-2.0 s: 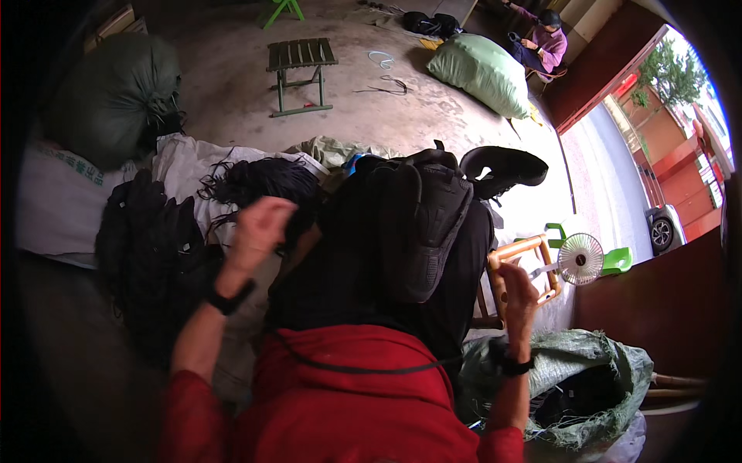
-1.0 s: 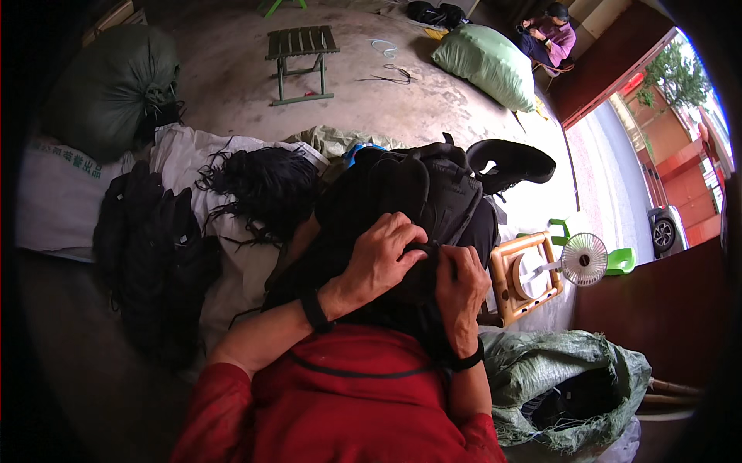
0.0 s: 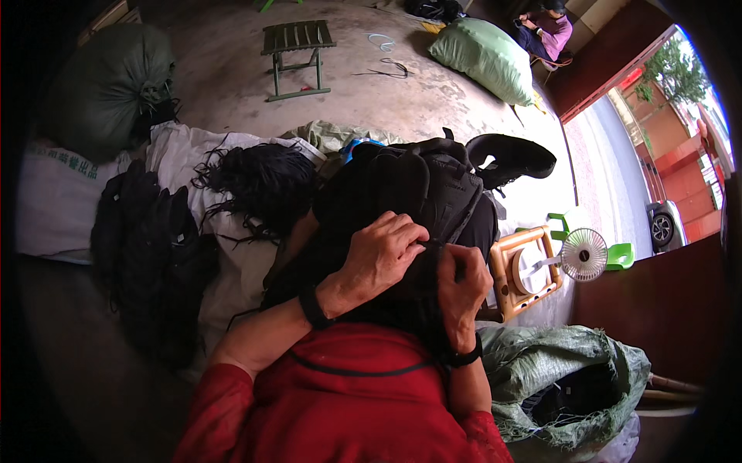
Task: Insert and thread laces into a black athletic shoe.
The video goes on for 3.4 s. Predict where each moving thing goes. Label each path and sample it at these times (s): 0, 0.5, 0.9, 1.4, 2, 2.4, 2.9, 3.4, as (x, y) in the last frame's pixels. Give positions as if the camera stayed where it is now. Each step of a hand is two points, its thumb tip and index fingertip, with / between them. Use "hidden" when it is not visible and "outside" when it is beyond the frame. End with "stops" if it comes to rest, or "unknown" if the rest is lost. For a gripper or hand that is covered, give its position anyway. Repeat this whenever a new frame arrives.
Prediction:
black shoelace: (434, 244) (431, 242) (429, 241) (427, 242) (400, 236) (425, 240) (430, 244) (447, 252)
left hand: (419, 245)/(422, 238) (417, 243)/(418, 237) (418, 242)/(418, 235) (420, 245)/(418, 235) (176, 183)/(182, 181) (128, 182)/(124, 189) (46, 250)/(45, 247) (245, 184)/(247, 179)
right hand: (447, 252)/(452, 252) (445, 248)/(447, 247) (438, 245)/(437, 245) (431, 243)/(436, 248) (554, 283)/(551, 267) (610, 322)/(610, 312) (658, 366)/(660, 359) (535, 274)/(536, 263)

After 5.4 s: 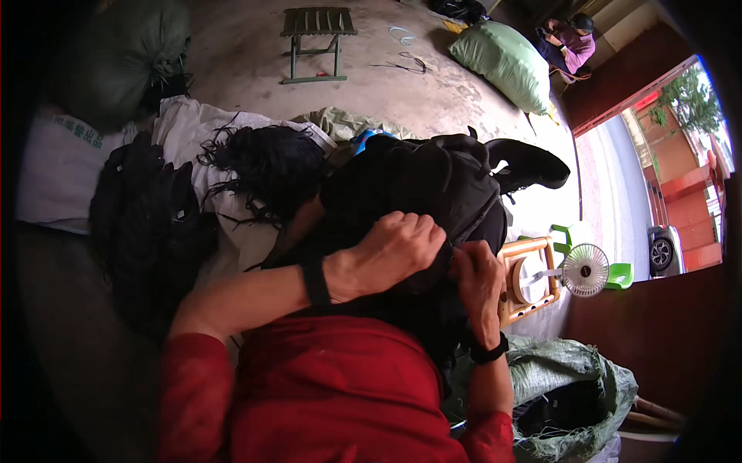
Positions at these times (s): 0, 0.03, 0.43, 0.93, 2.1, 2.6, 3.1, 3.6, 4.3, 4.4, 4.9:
black athletic shoe: (443, 208) (442, 207) (441, 211) (440, 214) (435, 223) (436, 220) (428, 219) (427, 213) (432, 203) (435, 203) (449, 203)
black shoelace: (452, 245) (450, 244) (458, 257) (455, 259) (448, 270) (448, 262) (485, 236) (452, 258) (445, 253) (441, 262) (427, 285)
left hand: (418, 240)/(422, 235) (417, 238)/(420, 235) (420, 236)/(419, 233) (417, 240)/(426, 231) (420, 245)/(410, 244) (406, 242)/(408, 237) (408, 239)/(403, 230) (413, 235)/(411, 228) (404, 286)/(403, 282) (393, 340)/(394, 335) (418, 317)/(428, 310)
right hand: (457, 252)/(458, 254) (459, 253)/(461, 253) (465, 256)/(467, 244) (463, 255)/(466, 247) (464, 234)/(460, 239) (461, 254)/(460, 229) (572, 257)/(557, 240) (534, 280)/(530, 270) (471, 259)/(461, 243) (461, 263)/(456, 239) (412, 308)/(403, 275)

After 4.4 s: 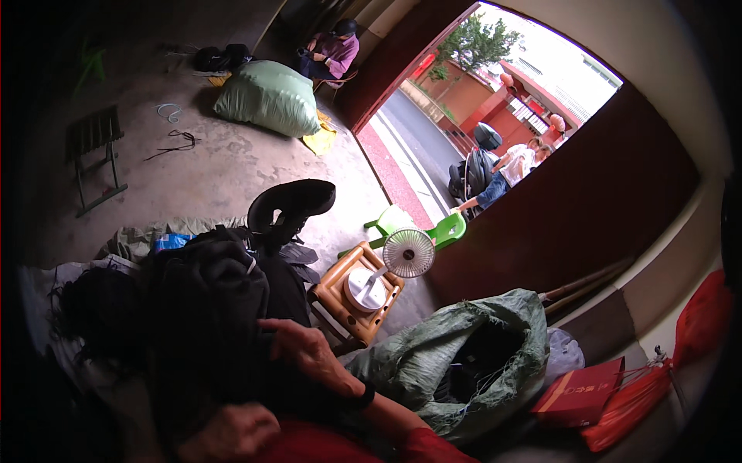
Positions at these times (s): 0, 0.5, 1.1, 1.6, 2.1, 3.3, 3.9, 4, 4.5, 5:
black shoelace: (260, 347) (247, 391) (249, 391) (250, 391) (249, 392) (246, 390) (246, 390) (246, 390) (251, 392) (239, 392)
left hand: (275, 430)/(272, 426) (252, 425)/(251, 420) (258, 425)/(251, 416) (260, 422)/(252, 415) (258, 421)/(250, 413) (253, 417)/(246, 413) (250, 413)/(241, 401) (249, 412)/(240, 398) (255, 413)/(248, 402) (244, 410)/(232, 393)
right hand: (277, 337)/(260, 320) (257, 407)/(229, 389) (260, 416)/(252, 411) (257, 416)/(250, 413) (253, 415)/(248, 412) (251, 414)/(243, 409) (252, 409)/(242, 404) stops

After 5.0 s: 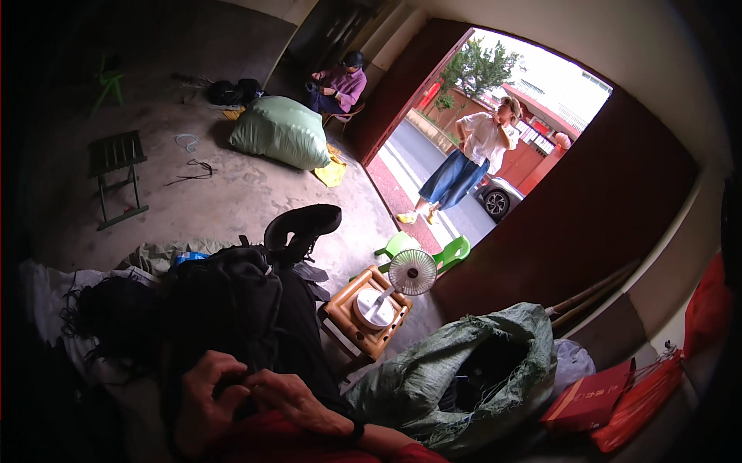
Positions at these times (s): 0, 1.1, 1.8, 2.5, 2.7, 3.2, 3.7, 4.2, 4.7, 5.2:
black shoelace: (248, 373) (261, 371) (300, 367) (342, 338) (346, 341) (342, 342) (249, 305) (256, 390) stops
left hand: (250, 386)/(241, 370) (272, 369)/(258, 324) (265, 367)/(249, 317) (263, 367)/(251, 317) (264, 367)/(255, 317) (259, 366)/(250, 317) (193, 343)/(189, 323) (229, 381)/(226, 360) stops
right hand: (256, 389)/(245, 386) (259, 398)/(246, 387) (323, 360)/(309, 359) (422, 329)/(417, 325) (424, 329)/(421, 328) (424, 319)/(416, 323) (243, 292)/(236, 285) (269, 400)/(263, 410) stops

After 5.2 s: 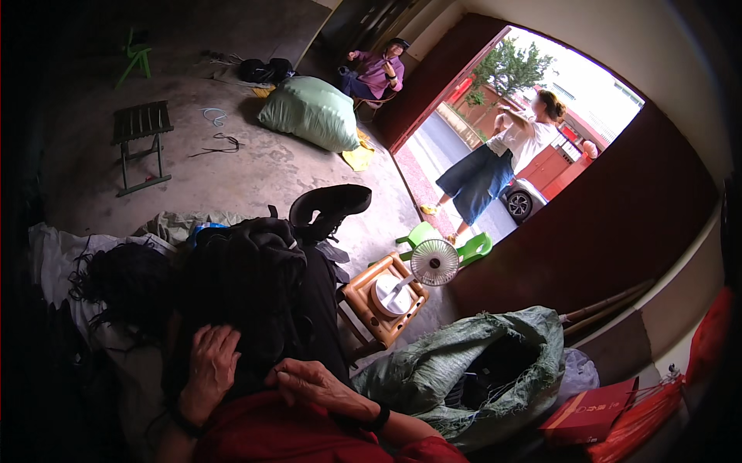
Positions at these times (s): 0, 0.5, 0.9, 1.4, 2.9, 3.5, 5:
black shoelace: (269, 366) (268, 365) (269, 365) (272, 361) (292, 321) stops
left hand: (236, 355)/(236, 333) (236, 355)/(236, 333) (236, 355)/(237, 333) (237, 354)/(237, 333) (240, 334)/(235, 328) (233, 338)/(230, 319) (247, 355)/(243, 354)
right hand: (279, 375)/(269, 383) (279, 374)/(268, 382) (279, 371)/(267, 380) (280, 368)/(270, 377) (322, 308)/(312, 317) stops

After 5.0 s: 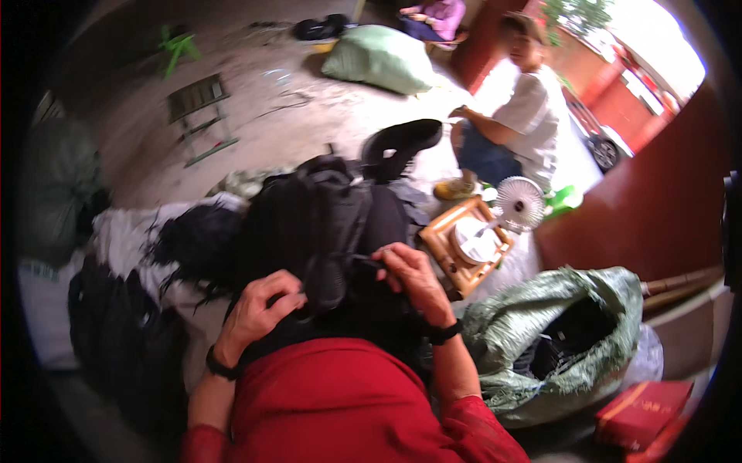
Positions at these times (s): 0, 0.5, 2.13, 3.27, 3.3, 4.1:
black athletic shoe: (329, 231) (329, 231) (322, 224) (323, 227) (323, 227) (319, 220)
black shoelace: (351, 259) (334, 256) (444, 153) (366, 233) (365, 235) (361, 241)
left hand: (300, 301)/(297, 300) (303, 295)/(318, 277) (320, 297)/(333, 285) (325, 258)/(336, 243) (323, 255)/(334, 239) (338, 267)/(338, 264)
right hand: (386, 253)/(375, 260) (382, 229)/(368, 236) (572, 35)/(531, 23) (375, 272)/(364, 282) (383, 265)/(369, 274) (355, 323)/(353, 328)

